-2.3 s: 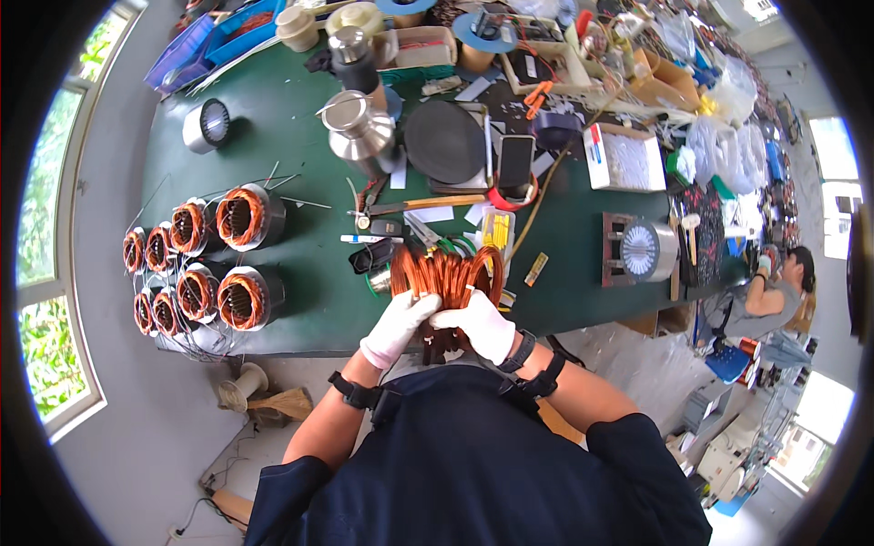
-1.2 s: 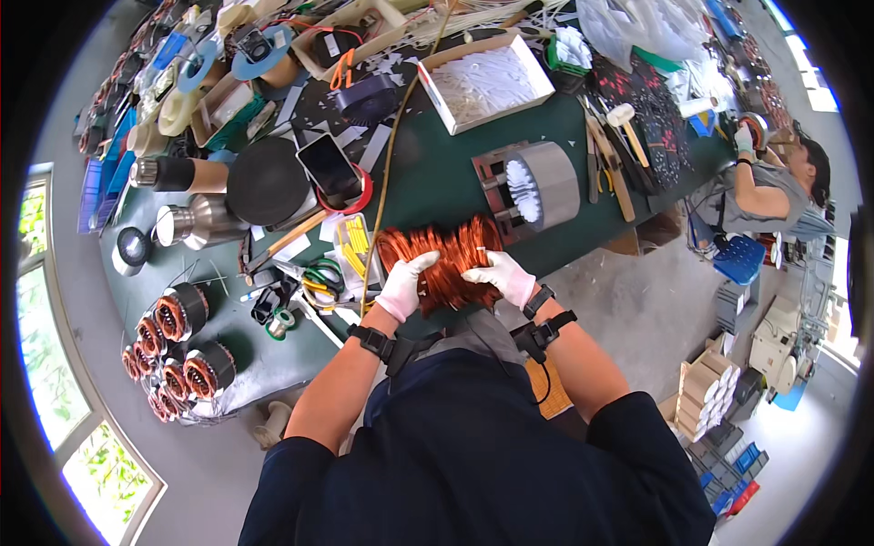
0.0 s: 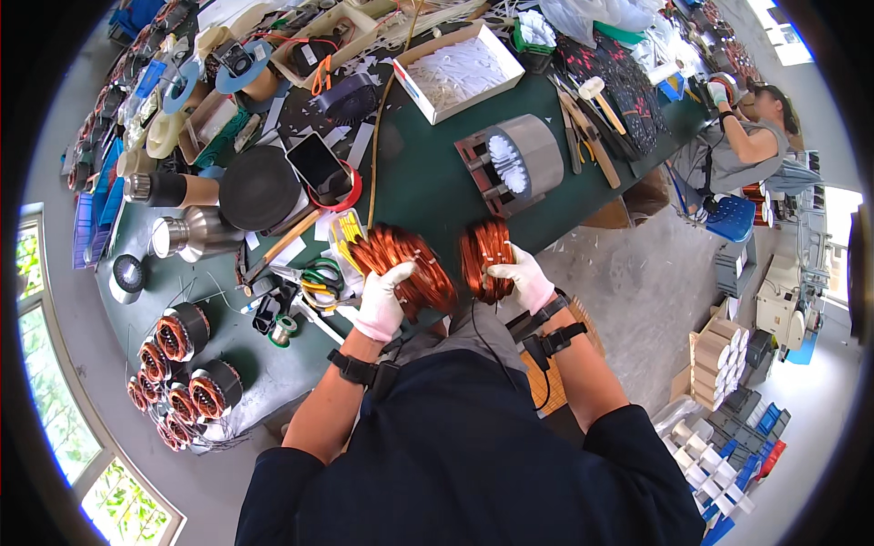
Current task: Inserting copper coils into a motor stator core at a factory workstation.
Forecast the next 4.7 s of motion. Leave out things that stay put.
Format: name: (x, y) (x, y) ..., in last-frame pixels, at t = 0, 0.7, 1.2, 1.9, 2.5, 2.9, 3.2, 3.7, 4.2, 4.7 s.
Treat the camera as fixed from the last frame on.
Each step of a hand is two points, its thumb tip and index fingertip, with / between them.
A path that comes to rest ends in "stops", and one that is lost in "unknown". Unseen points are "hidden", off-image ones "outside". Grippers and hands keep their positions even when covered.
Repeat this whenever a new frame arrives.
copper wire coil bundle: (486, 259) (573, 267) (665, 206) (583, 154) (554, 130) stops
copper wire coil bundle: (382, 259) (369, 277) (419, 249) (481, 235) (504, 204) (474, 210) (454, 215) (438, 234) (439, 251) (402, 272)
copper wire coil bundle: (423, 276) (404, 271) (398, 250) (442, 257) (470, 237) (474, 241) (463, 226) (470, 232) (471, 234) (469, 244)
left hand: (407, 266)/(412, 257) (375, 268)/(382, 244) (359, 258)/(368, 241) (413, 263)/(410, 247) (454, 237)/(443, 227) (460, 243)/(455, 233) (460, 244)/(460, 240) (444, 251)/(445, 245) (441, 275)/(443, 273) (400, 295)/(401, 289)
right hand: (490, 269)/(488, 249) (581, 267)/(578, 257) (650, 215)/(647, 206) (569, 159)/(554, 146) (551, 111)/(540, 85) (560, 258)/(540, 244) (470, 270)/(459, 254) (478, 250)/(468, 249) (482, 244)/(471, 244) (477, 251)/(466, 250)

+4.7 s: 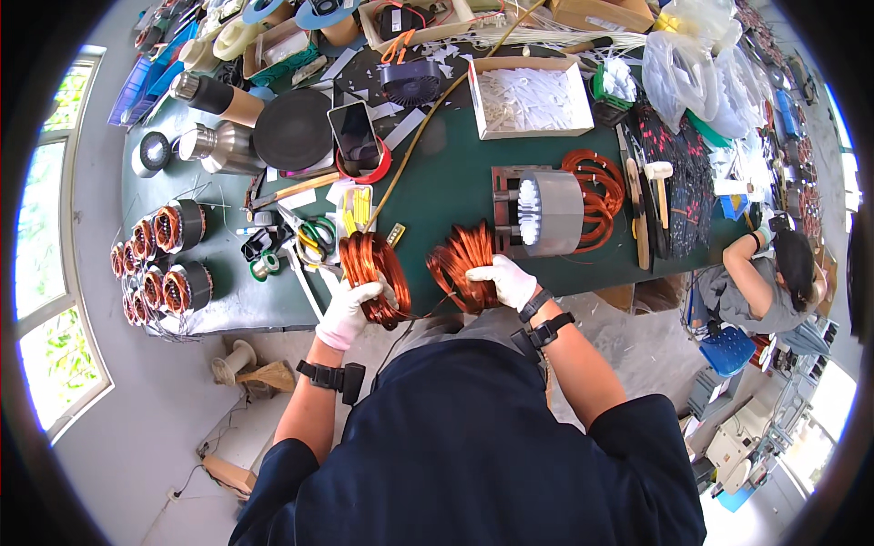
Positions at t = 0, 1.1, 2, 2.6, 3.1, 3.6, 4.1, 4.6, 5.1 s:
copper wire coil bundle: (374, 278) (381, 307) (447, 216) (433, 204) (443, 204) stops
copper wire coil bundle: (464, 268) (502, 256) (645, 201) (635, 202) (613, 170) (561, 140) (511, 138) (541, 136) (541, 136)
cardboard box of white insulation strips: (530, 98) (530, 98) (530, 98) (530, 98) (530, 98) (524, 84) (523, 72) stops
left hand: (377, 287)/(381, 281) (398, 301)/(407, 305) (454, 203)/(451, 199) (410, 191)/(416, 183) (490, 164)/(484, 131) (475, 116)/(465, 117) (473, 114)/(467, 96) (463, 209)/(461, 191) (404, 342)/(406, 332)
right hand: (468, 277)/(459, 271) (518, 306)/(507, 307) (660, 211)/(649, 214) (647, 211)/(636, 213) (628, 192)/(626, 198) (561, 167)/(569, 161) (512, 166)/(515, 157) (610, 217)/(607, 210) (628, 458)/(625, 462)

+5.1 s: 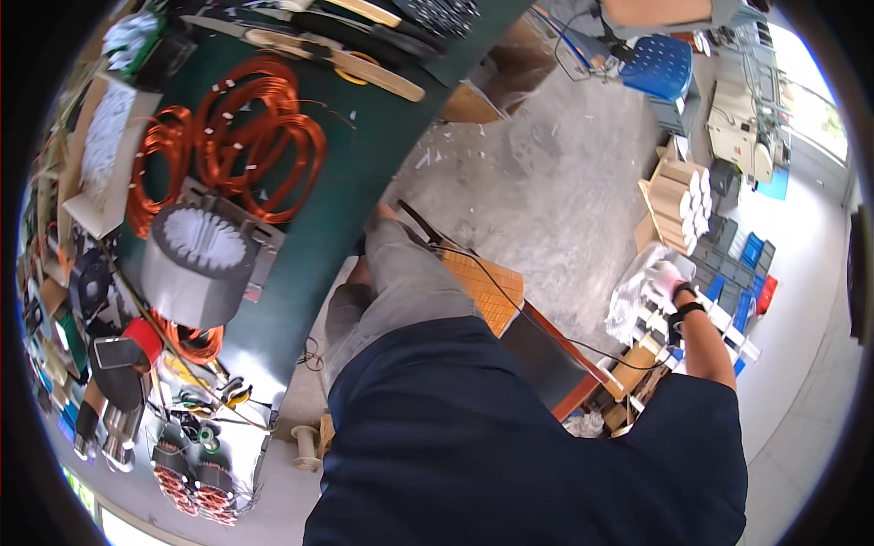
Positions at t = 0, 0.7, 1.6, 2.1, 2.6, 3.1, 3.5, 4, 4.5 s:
left hand: (315, 391)/(309, 379) (311, 414)/(306, 406) (300, 391)/(298, 388) (269, 332)/(270, 327) (268, 340)/(266, 335) (277, 348)/(275, 342) (289, 336)/(291, 338) (285, 332)/(284, 331) (295, 308)/(291, 306)
right hand: (634, 267)/(635, 270) (520, 291)/(519, 297) (518, 189)/(514, 189) (430, 250)/(441, 248) (443, 246)/(451, 244) (429, 254)/(442, 244) (424, 249)/(429, 234) (389, 193)/(393, 184) (544, 187)/(545, 188)

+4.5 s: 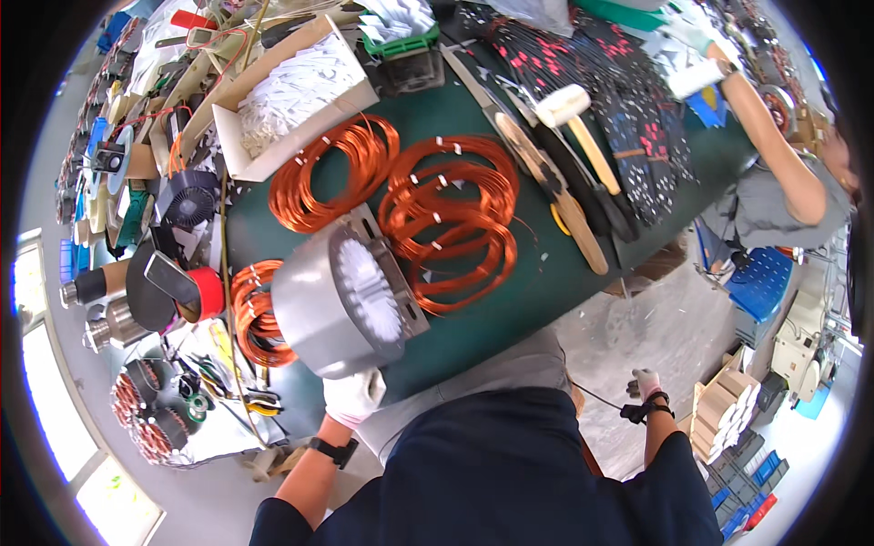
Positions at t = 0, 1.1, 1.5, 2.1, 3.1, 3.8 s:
steel stator core with white slot liners: (337, 300) (337, 300) (337, 300) (337, 300) (335, 262) (333, 327)
metal stator stand: (393, 276) (393, 276) (393, 276) (393, 276) (376, 287) (393, 316)
left hand: (373, 374)/(372, 370) (361, 356)/(362, 357) (364, 354)/(362, 354) (363, 356)/(361, 353) (404, 316)/(383, 301) (402, 362)/(389, 346)
right hand: (628, 366)/(628, 366) (577, 359)/(576, 347) (646, 374)/(648, 371) (560, 343)/(558, 334) (461, 314)/(458, 309) (467, 295)/(467, 277)

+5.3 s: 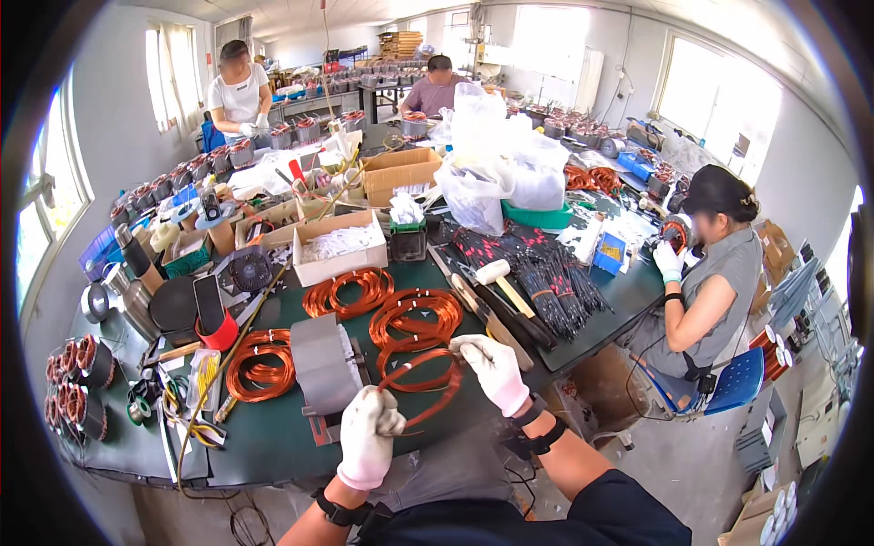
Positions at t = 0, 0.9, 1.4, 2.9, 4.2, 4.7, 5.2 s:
single copper coil loop: (421, 389) (410, 397) (393, 428) (397, 410) (378, 322) (388, 347) (378, 354)
left hand: (373, 390)/(383, 410) (393, 432)/(404, 432) (390, 429)/(384, 412) (367, 434)/(364, 424) (307, 441)/(273, 415) unknown
right hand: (464, 347)/(456, 341) (408, 393)/(400, 361) (408, 419)/(383, 410) (400, 457)/(384, 438) (375, 355)/(388, 291) (388, 382)/(396, 314) (376, 385)/(379, 325)

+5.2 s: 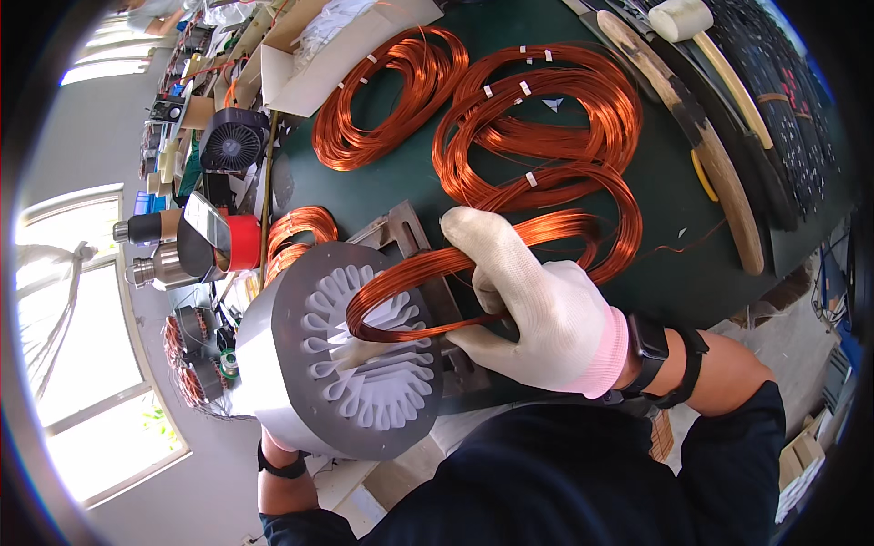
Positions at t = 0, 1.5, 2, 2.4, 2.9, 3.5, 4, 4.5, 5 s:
single copper coil loop: (457, 276) (424, 319) (394, 274) (392, 268) (388, 261) (390, 249) (398, 245) (390, 256) (386, 253)
left hand: (317, 328)/(312, 281) (375, 350)/(353, 324) (321, 324)/(296, 310) (322, 315)/(307, 282) (339, 334)/(312, 291) (339, 328)/(307, 295) (349, 321)/(319, 286) (344, 332)/(296, 301) (349, 329)/(297, 287)
right hand: (467, 329)/(439, 212) (482, 299)/(470, 278) (430, 299)/(401, 259) (439, 275)/(403, 252) (524, 192)/(496, 166) (526, 176)/(499, 155) (554, 175)/(519, 157) (529, 204)/(499, 185) (504, 205)/(477, 188)

